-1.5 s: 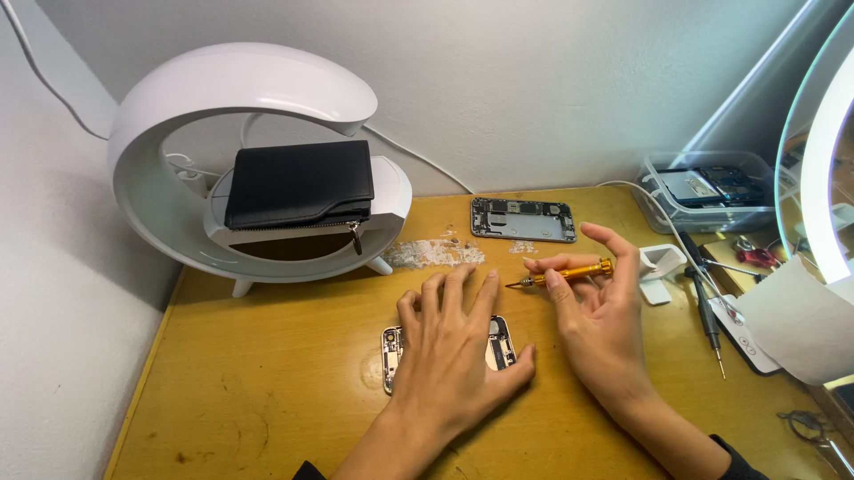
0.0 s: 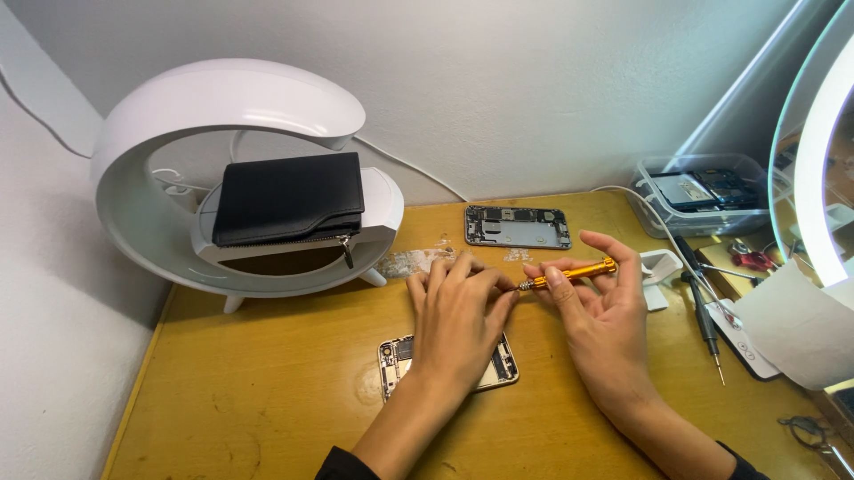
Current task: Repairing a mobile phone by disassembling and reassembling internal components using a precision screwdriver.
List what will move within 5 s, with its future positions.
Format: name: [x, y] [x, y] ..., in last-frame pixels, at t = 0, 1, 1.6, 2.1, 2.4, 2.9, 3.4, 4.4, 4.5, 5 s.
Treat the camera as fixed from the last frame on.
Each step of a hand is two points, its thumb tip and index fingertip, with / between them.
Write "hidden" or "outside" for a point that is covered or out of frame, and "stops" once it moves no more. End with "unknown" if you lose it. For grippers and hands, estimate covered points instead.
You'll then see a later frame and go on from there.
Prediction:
gold precision screwdriver: [571, 273] [531, 326] [521, 342] hidden hidden hidden hidden [535, 333] [539, 326] [566, 342]
left hand: [517, 294]/[509, 291] [510, 291]/[509, 280] [509, 292]/[503, 277] [510, 284]/[500, 280] [507, 281]/[499, 282] [498, 280]/[497, 283] [494, 280]/[497, 274] [467, 247]/[476, 244] [471, 250]/[478, 249] [485, 338]/[480, 323]
right hand: [551, 273]/[582, 238] [504, 338]/[530, 286] [489, 352]/[518, 303] [498, 343]/[474, 310] [498, 342]/[516, 340] [497, 356]/[507, 341] [498, 362]/[501, 331] [502, 347]/[489, 314] [511, 334]/[491, 292] [527, 344]/[537, 337]

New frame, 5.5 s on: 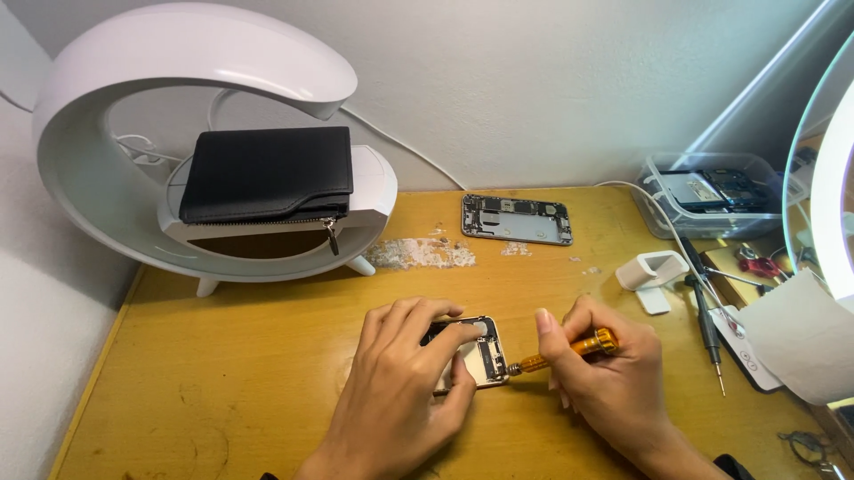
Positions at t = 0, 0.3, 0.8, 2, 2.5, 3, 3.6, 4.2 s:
gold precision screwdriver: [560, 355] [560, 355] [542, 353] [529, 347] [517, 366] [510, 363] [522, 356] [512, 374]
right hand: [537, 318]/[564, 360] [537, 318]/[561, 361] [513, 362]/[538, 330] [504, 371]/[524, 302] [495, 393]/[503, 339] [498, 388]/[512, 327] [500, 376]/[526, 315] [484, 392]/[515, 347]

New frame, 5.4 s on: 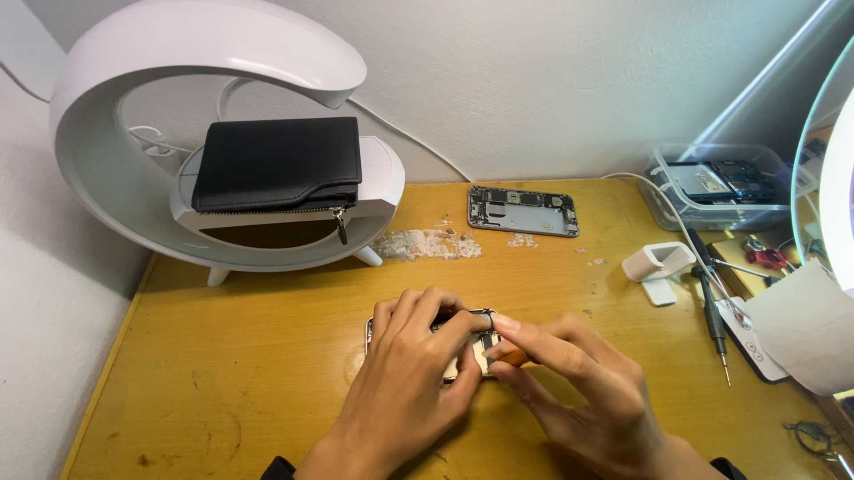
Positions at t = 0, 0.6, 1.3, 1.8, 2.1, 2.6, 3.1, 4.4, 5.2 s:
gold precision screwdriver: [514, 357] [524, 346] [518, 352] [514, 350] [514, 349] [510, 352] [514, 346] [545, 323] [531, 337]
right hand: [498, 367]/[509, 325] [506, 364]/[529, 309] [497, 372]/[526, 317] [506, 361]/[509, 324] [500, 366]/[515, 326] [493, 370]/[513, 325] [502, 370]/[519, 313] [521, 351]/[573, 284] [505, 360]/[537, 298]

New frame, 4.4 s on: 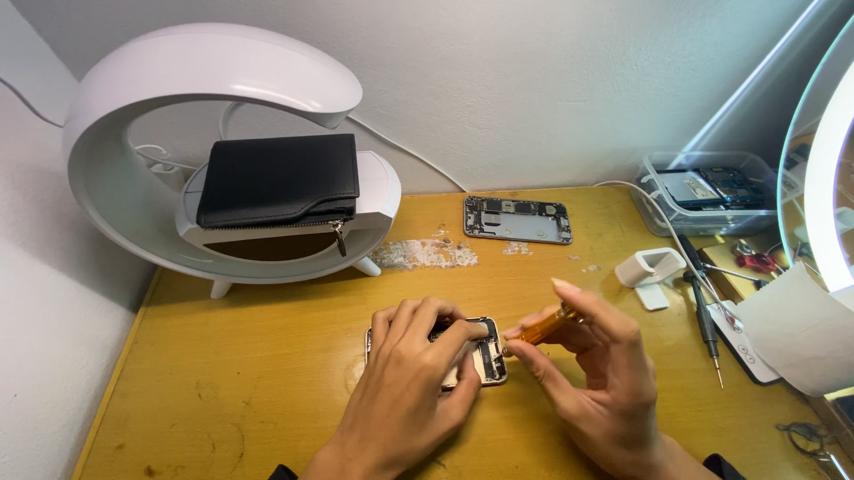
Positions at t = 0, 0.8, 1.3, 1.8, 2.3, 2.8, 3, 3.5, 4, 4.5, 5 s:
gold precision screwdriver: [538, 329] [524, 343] [523, 344] [515, 356] [515, 355] [528, 342] [530, 340] [518, 352] [519, 355] [507, 370] [508, 359]
left hand: [471, 365]/[484, 337] [476, 348]/[476, 340] stops
right hand: [515, 357]/[563, 291] [500, 366]/[529, 305] [498, 364]/[527, 306] [495, 375]/[518, 329] [498, 374]/[516, 320] [513, 363]/[529, 302] [513, 364]/[531, 302] [499, 371]/[516, 319] [507, 370]/[516, 319] [497, 381]/[491, 345] [495, 380]/[505, 344]

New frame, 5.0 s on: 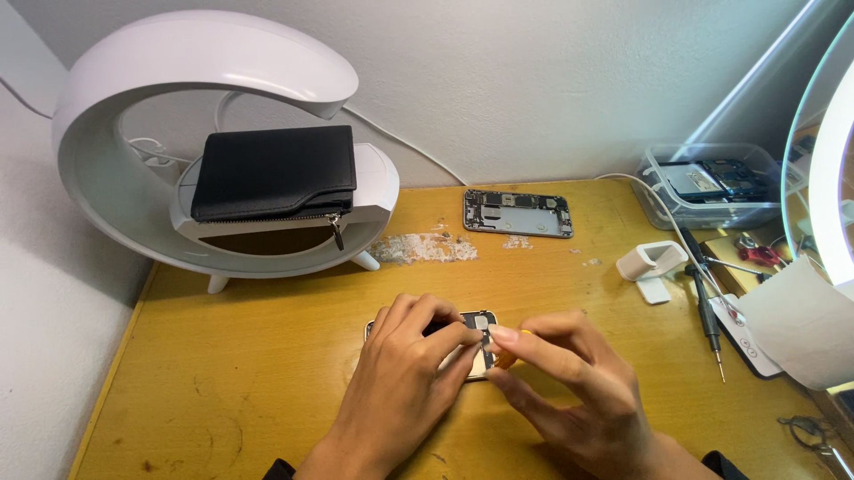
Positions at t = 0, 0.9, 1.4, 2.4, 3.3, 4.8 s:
gold precision screwdriver: [508, 353] [539, 307] [553, 301] [566, 291] [588, 267] [588, 266]
opened gold phone chassis: [435, 348] [443, 355] [465, 391] [462, 391] [469, 394] [469, 394]
small black rectangular phone component: [487, 352] [487, 352] [510, 349] [514, 333] [536, 296] [535, 294]
left hand: [481, 346]/[475, 342] [463, 338]/[457, 336] [482, 350]/[471, 347] [486, 353]/[471, 355] [495, 266]/[490, 260] [494, 284]/[505, 261]
right hand: [495, 374]/[505, 338] [478, 361]/[498, 345] [501, 360]/[516, 340] [516, 344]/[527, 332] [533, 308]/[545, 300] [530, 306]/[540, 296]

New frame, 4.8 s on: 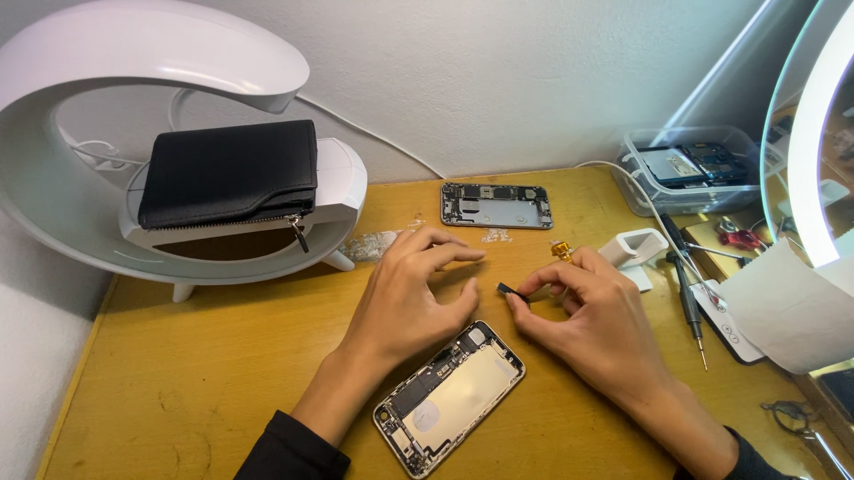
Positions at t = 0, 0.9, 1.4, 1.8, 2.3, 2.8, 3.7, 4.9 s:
gold precision screwdriver: [568, 260] [534, 240] [530, 239] [541, 233] [560, 230] [577, 240] [560, 258] [640, 214]
small black rectangular phone component: [512, 293] [465, 259] [473, 258] [468, 255] [521, 278] [545, 267] hidden [532, 308]
small white plastic holder: [634, 253] [634, 253] [634, 253] [634, 253] [634, 253] [634, 253] [634, 253] [562, 273]
left hand: [471, 283]/[483, 259] [466, 249]/[466, 239] [468, 253]/[471, 247] [463, 252]/[466, 247] [525, 271]/[510, 257] [514, 295]/[482, 238] [464, 241]/[468, 245] [410, 414]/[378, 399]
right hand: [511, 304]/[521, 293] [491, 272]/[484, 251] [488, 271]/[478, 255] [497, 262]/[486, 243] [509, 292]/[511, 259] [528, 271]/[561, 288] [517, 299]/[561, 313] [592, 305]/[583, 260]

